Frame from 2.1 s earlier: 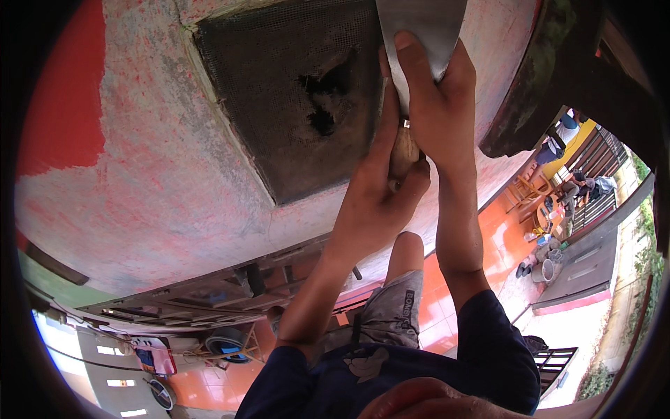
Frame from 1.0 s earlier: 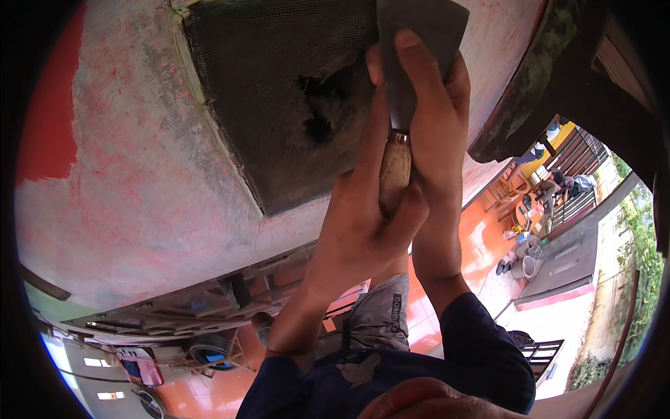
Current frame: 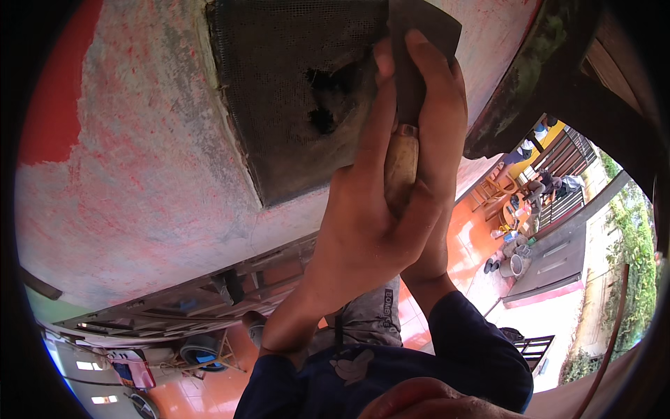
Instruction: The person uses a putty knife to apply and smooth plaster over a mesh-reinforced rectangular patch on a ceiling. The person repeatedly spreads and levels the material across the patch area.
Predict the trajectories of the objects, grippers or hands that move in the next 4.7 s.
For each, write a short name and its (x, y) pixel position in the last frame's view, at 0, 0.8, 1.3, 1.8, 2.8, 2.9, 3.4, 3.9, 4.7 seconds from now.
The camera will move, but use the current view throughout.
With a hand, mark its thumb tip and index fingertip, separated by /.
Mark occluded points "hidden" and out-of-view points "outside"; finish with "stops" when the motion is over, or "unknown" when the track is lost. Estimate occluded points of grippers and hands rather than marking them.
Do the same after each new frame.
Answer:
putty knife with wooden handle: (409, 96) (384, 92) (374, 89) (371, 89) (373, 90) stops
left hand: (405, 190)/(387, 91) (371, 173)/(360, 88) (362, 172)/(348, 80) (365, 178)/(345, 88) (366, 177)/(351, 84) (368, 172)/(348, 83) (370, 166)/(349, 83) (388, 160)/(390, 136) (364, 129)/(380, 129)
right hand: (421, 38)/(400, 49) (406, 33)/(378, 49) (398, 32)/(374, 46) (381, 36)/(369, 45) (391, 30)/(364, 45) (393, 29)/(366, 48) (385, 31)/(365, 49) (385, 33)/(371, 47) (395, 24)/(370, 49)

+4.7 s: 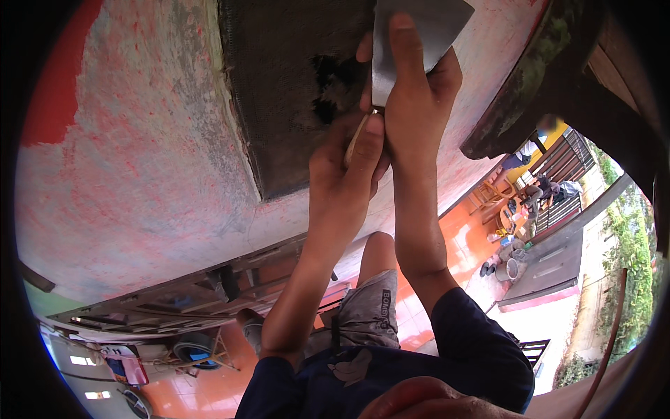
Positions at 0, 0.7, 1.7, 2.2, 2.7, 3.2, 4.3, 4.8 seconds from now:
putty knife with wooden handle: (385, 79) (361, 80) (388, 78) (353, 77) (262, 205) (341, 325) (367, 261) (369, 251)
left hand: (371, 120)/(387, 123) (348, 122)/(365, 114) (370, 122)/(396, 119) (328, 127)/(372, 152) (265, 266)/(297, 237) (328, 347)/(328, 338) (363, 294)/(355, 272) (366, 284)/(358, 260)
right hand: (407, 14)/(381, 38) (361, 11)/(345, 37) (404, 16)/(379, 40) (372, 11)/(343, 48) (231, 171)/(214, 145) (341, 319)/(336, 329) (377, 251)/(372, 245) (377, 243)/(372, 235)

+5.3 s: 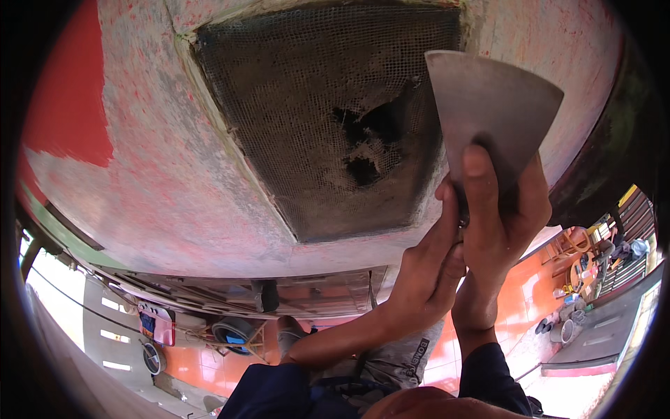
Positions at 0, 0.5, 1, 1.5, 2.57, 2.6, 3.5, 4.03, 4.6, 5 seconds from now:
putty knife with wooden handle: (473, 173) (516, 84) (503, 78) (527, 57) (500, 77) (501, 76) (498, 57) (487, 53) (472, 9) outside
left hand: (461, 251)/(445, 186) (472, 201)/(452, 116) (526, 145)/outside (539, 111)/outside (520, 110)/outside (522, 111)/outside (536, 134)/outside (518, 144)/outside (486, 162)/(361, 1) (494, 165)/(370, 5)
right hand: (475, 155)/(478, 139) (484, 68)/(488, 46) (484, 80)/(482, 50) (493, 66)/(491, 23) (470, 99)/(466, 33) (470, 105)/(464, 35) (470, 89)/(455, 13) (440, 88)/(424, 14) (457, 25)/outside (422, 10)/outside

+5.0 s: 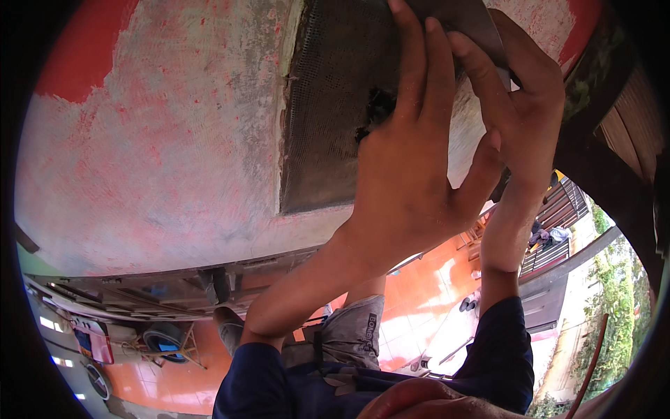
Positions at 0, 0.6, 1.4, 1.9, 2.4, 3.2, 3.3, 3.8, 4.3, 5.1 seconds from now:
putty knife with wooden handle: (490, 47) (497, 67) (481, 59) (466, 72) (459, 54) (444, 57) (444, 54) (450, 37) (546, 138) (349, 305)
left hand: (482, 142)/(437, 31) (488, 149)/(451, 31) (477, 146)/(435, 28) (465, 146)/(411, 22) (461, 153)/(406, 22) (447, 158)/(382, 12) (448, 156)/(384, 12) (470, 161)/(397, 10) (411, 232)/(441, 139) (347, 340)/(340, 319)
right hand: (463, 46)/(459, 22) (461, 68)/(460, 48) (449, 57)/(447, 30) (440, 76)/(442, 34) (420, 61)/(425, 29) (411, 48)/(410, 15) (407, 47)/(407, 15) (403, 30)/(391, 3) (541, 113)/(530, 78) (353, 296)/(344, 299)

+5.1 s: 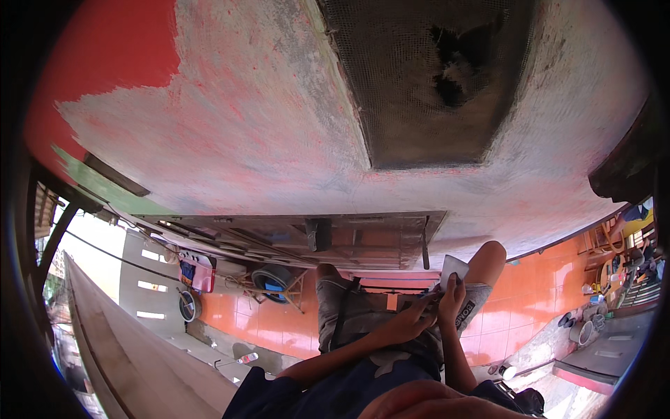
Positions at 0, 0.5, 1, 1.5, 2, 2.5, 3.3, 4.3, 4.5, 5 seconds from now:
putty knife with wooden handle: (447, 283) (458, 261) (457, 265) (432, 268) (402, 214) (368, 105) (346, 74) (333, 71) (336, 69) (311, 67)
left hand: (430, 319)/(434, 295) (432, 312)/(434, 287) (437, 306)/(439, 293) (420, 295)/(425, 276) (392, 258)/(378, 205) (357, 168)/(329, 94) (347, 135)/(314, 63) (325, 132)/(312, 59) (324, 132)/(322, 59) (301, 132)/(285, 59)
right hand: (454, 275)/(445, 276) (472, 249)/(460, 252) (475, 251)/(465, 251) (451, 254)/(444, 250) (413, 196)/(421, 179) (368, 26)/(353, 26) (353, 9)/(354, 23) outside/(355, 30) outside/(382, 43) outside/(325, 17)

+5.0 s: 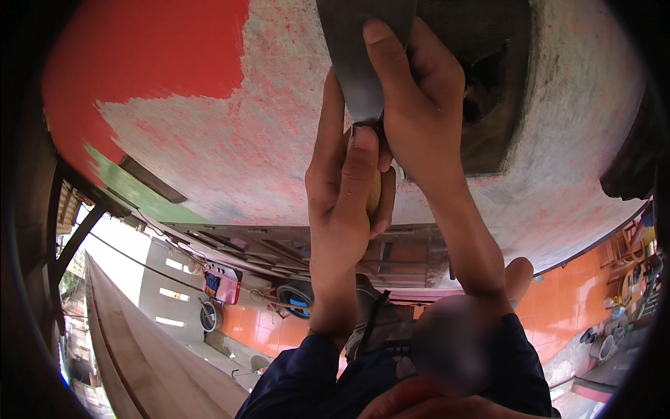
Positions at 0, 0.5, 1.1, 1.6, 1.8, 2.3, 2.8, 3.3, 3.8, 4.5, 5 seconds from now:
putty knife with wooden handle: (364, 92) (383, 101) (376, 94) (463, 244) (452, 288) (432, 279) (450, 260) (511, 100) (518, 72) (513, 59) (479, 48)
left hand: (360, 141)/(339, 84) (372, 147)/(365, 87) (373, 143)/(352, 75) (446, 285)/(447, 249) (437, 317)/(440, 292) (419, 307)/(418, 280) (440, 293)/(434, 252) (526, 163)/(474, 82) (539, 129)/(477, 58) (538, 120)/(473, 46) (518, 119)/(445, 41)
right hand: (377, 39)/(373, 53) (395, 43)/(417, 82) (389, 30)/(380, 38) (476, 233)/(492, 212) (468, 277)/(479, 261) (452, 270)/(457, 244) (494, 232)/(516, 194) (481, 54)/(473, 64) (474, 30)/(482, 47) (464, 20)/(471, 39) (431, 16)/(437, 27)

